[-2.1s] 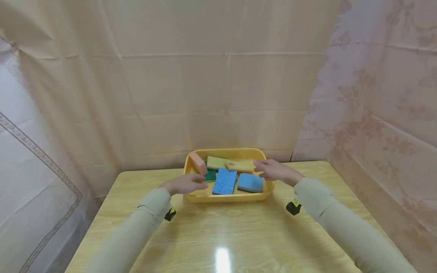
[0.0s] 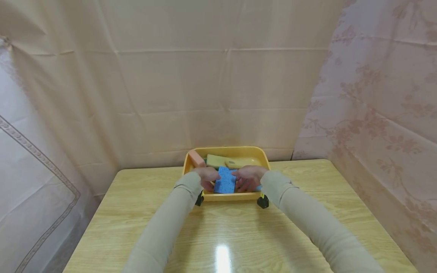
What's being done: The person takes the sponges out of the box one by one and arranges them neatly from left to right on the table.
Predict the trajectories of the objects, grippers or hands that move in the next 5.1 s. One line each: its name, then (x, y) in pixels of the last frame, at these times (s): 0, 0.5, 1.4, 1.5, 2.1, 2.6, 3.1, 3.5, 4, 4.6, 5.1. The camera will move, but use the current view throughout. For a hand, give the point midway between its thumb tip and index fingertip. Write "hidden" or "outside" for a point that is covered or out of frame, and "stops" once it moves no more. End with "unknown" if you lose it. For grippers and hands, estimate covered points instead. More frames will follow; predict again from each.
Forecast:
blue textured sponge: (225, 180) (227, 177) (226, 171) (225, 171) (217, 172) (213, 171) (202, 173) (191, 178) (176, 187) (164, 196) (157, 208)
left hand: (220, 177) (221, 174) (220, 169) (220, 168) (212, 170) (206, 169) (194, 171) (184, 176) (169, 184) (157, 194) (149, 205)
right hand: (234, 177) (235, 174) (235, 168) (234, 168) (226, 169) (222, 169) (214, 170) (205, 174) (189, 183) (177, 194) (168, 207)

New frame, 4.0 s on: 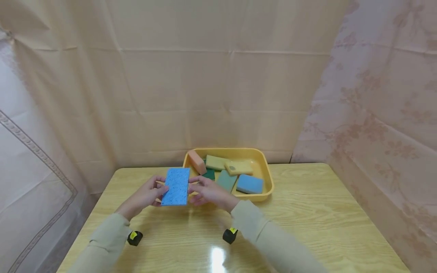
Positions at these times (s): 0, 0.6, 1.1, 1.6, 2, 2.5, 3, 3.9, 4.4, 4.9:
blue textured sponge: (176, 187) (164, 196) (155, 208) (151, 219) (151, 221) stops
left hand: (169, 184) (156, 193) (148, 205) (144, 213) (144, 216) (144, 219) (144, 220) (145, 220) (144, 220) (150, 210)
right hand: (189, 183) (176, 194) (167, 207) (163, 217) (162, 221) (162, 222) (163, 217) (163, 217) (162, 219) (169, 209)

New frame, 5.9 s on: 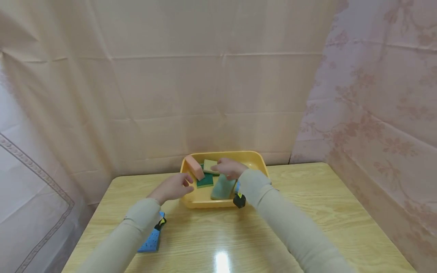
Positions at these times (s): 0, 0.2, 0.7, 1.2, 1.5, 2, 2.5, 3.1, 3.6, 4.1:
pale teal sponge: (223, 187) (223, 187) (223, 187) (223, 187) (222, 187) (223, 187) (224, 183) (220, 177) (214, 175) (205, 176)
left hand: (193, 187) (199, 185) (210, 183) (216, 186) (215, 189) (218, 188) (219, 183) (215, 176) (209, 174) (200, 174)
right hand: (215, 165) (225, 165) (234, 173) (232, 177) (233, 179) (229, 179) (233, 172) (228, 167) (222, 169) (214, 168)

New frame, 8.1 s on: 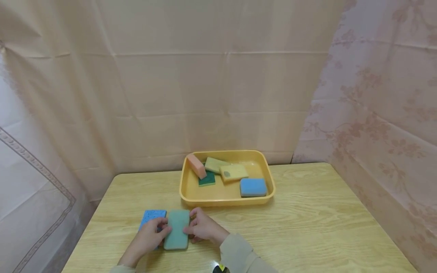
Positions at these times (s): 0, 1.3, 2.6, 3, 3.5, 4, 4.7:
left hand: (171, 224) (169, 227) (169, 225) (170, 220) (177, 204) (186, 181) (195, 169)
right hand: (187, 223) (187, 226) (187, 224) (188, 222) (193, 193) (204, 175) (207, 168)

